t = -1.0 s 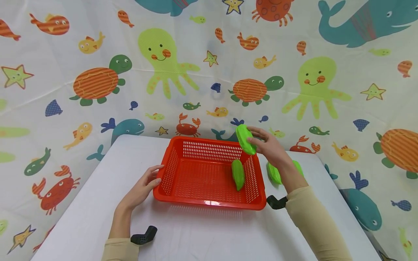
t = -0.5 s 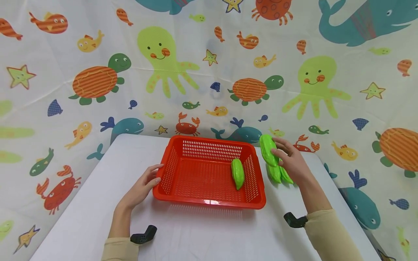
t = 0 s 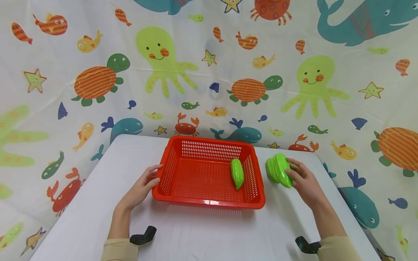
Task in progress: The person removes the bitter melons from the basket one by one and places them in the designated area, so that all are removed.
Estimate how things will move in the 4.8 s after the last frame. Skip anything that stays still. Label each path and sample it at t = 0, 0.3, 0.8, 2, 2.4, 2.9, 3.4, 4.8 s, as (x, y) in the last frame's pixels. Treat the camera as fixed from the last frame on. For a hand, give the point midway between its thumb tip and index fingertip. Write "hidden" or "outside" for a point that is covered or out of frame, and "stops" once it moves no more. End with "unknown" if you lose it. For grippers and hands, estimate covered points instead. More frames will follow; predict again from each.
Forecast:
green toy bitter melon: (282, 170) (285, 178) (287, 187) (289, 197) (290, 196) stops
right hand: (284, 163) (287, 171) (288, 179) (287, 191) (289, 190) (289, 191) (298, 179) (283, 130)

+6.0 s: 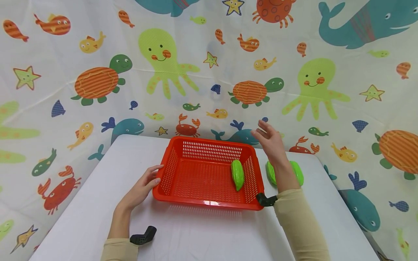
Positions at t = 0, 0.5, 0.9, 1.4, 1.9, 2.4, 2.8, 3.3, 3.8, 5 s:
right hand: (253, 125) (246, 128) (243, 129) (239, 131) (236, 134) (234, 140) (233, 146) (230, 152) (230, 163) (221, 164)

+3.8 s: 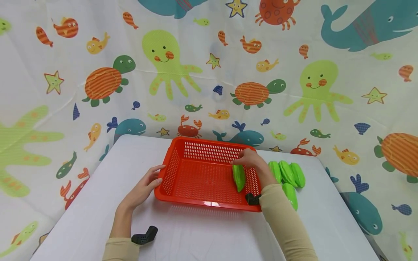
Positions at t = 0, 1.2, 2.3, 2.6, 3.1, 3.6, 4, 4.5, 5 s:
green toy bitter melon: (238, 176) (234, 173) (231, 174) (231, 174) (228, 172) (227, 167) (226, 163) (229, 157) (239, 148)
right hand: (232, 164) (222, 165) (220, 168) (220, 168) (218, 164) (218, 158) (217, 154) (222, 147) (234, 136)

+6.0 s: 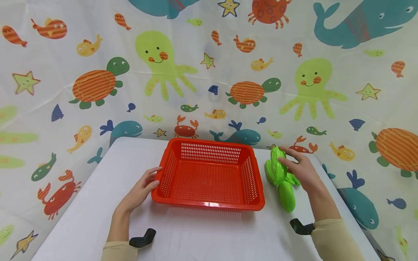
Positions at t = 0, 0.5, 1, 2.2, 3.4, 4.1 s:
green toy bitter melon: (278, 165) (300, 186) (305, 196) (300, 202) stops
right hand: (276, 152) (297, 173) (301, 185) (296, 190) (299, 189) (301, 179)

